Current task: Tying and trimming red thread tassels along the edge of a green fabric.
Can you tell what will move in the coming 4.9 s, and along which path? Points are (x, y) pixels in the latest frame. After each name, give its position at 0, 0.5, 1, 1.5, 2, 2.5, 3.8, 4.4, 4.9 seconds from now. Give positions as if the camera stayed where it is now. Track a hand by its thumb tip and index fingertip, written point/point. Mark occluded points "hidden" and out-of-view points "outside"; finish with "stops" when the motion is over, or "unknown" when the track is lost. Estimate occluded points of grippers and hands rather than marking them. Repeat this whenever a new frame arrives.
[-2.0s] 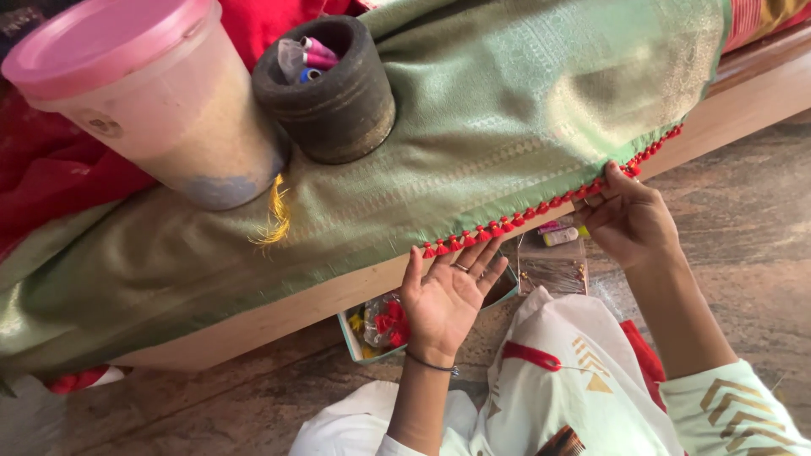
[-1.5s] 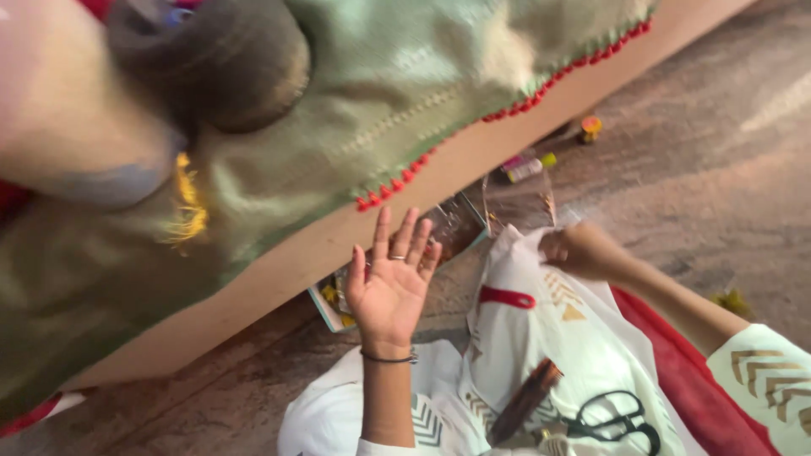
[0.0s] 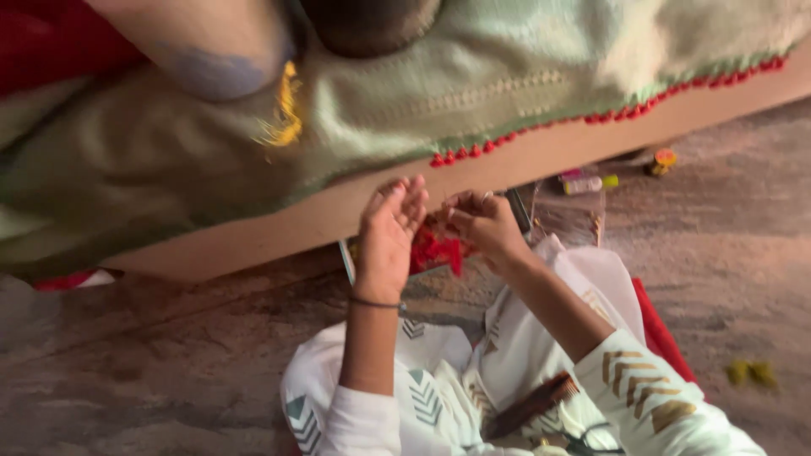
red thread bundle on a needle: (454, 252) (435, 239) (444, 233) (439, 236) (443, 237) (438, 238) (434, 235) (422, 231) (421, 231)
left hand: (396, 193)/(402, 185) (396, 205)/(402, 196) (417, 192)/(426, 188) (413, 194)/(424, 192) (415, 192)/(424, 207) (415, 192)/(422, 201) (429, 201)/(436, 180) (426, 194)/(442, 192) (427, 192)/(441, 186)
right hand: (448, 212)/(446, 209) (438, 195)/(435, 194) (441, 207)/(438, 208) (439, 208)/(436, 204) (438, 210)/(436, 206) (433, 209)/(430, 207) (435, 179)/(434, 167) (433, 150)/(431, 148) (436, 144)/(436, 141)

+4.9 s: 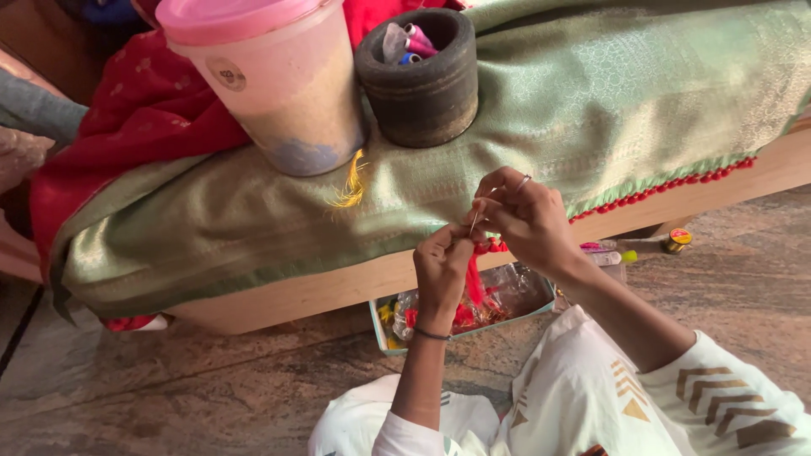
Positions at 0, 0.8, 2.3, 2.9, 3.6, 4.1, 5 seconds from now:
red thread bundle on a needle: (474, 271) (504, 162) (465, 252) (475, 256) (460, 292) (528, 312) (545, 283)
brown comb: (583, 431) (583, 431) (583, 431) (583, 431) (583, 431) (583, 431) (534, 455)
left hand: (469, 240)/(481, 235) (469, 238)/(489, 234) (456, 252)/(444, 261) (470, 253)/(481, 259) (463, 269)/(473, 272) (479, 317)/(467, 304) (554, 269)/(563, 265)
right hand: (481, 200)/(481, 197) (557, 43)/(565, 40) (463, 247)/(460, 264) (475, 263)/(462, 267) (515, 341)/(507, 344) (550, 313)/(545, 306) outside/(532, 433)

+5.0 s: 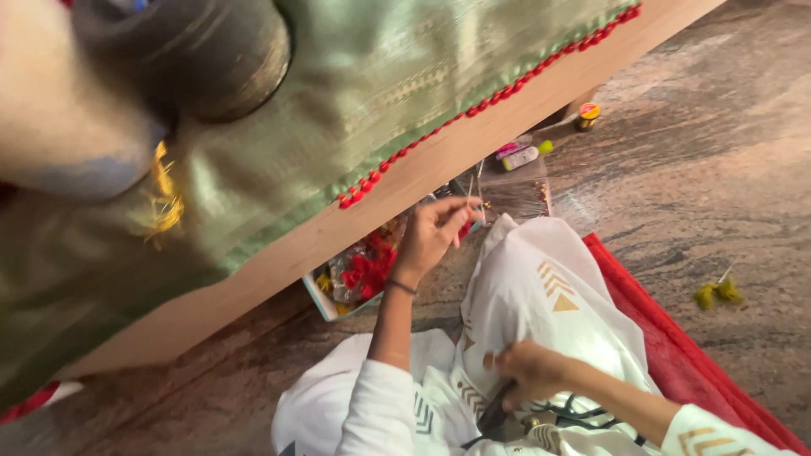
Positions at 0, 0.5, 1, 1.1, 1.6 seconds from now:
red thread bundle on a needle: (464, 228) (537, 231) (525, 264) (519, 268) (502, 277)
brown comb: (497, 405) (555, 311) (565, 246) (563, 255) (523, 264)
left hand: (468, 210)/(478, 202) (519, 251)/(531, 254) (492, 295)/(503, 295) (488, 296)/(500, 294) (471, 302)/(478, 288)
right hand: (503, 395)/(500, 372) (546, 329)/(536, 318) (573, 277)/(571, 266) (572, 272)/(571, 270) (555, 282)/(546, 260)

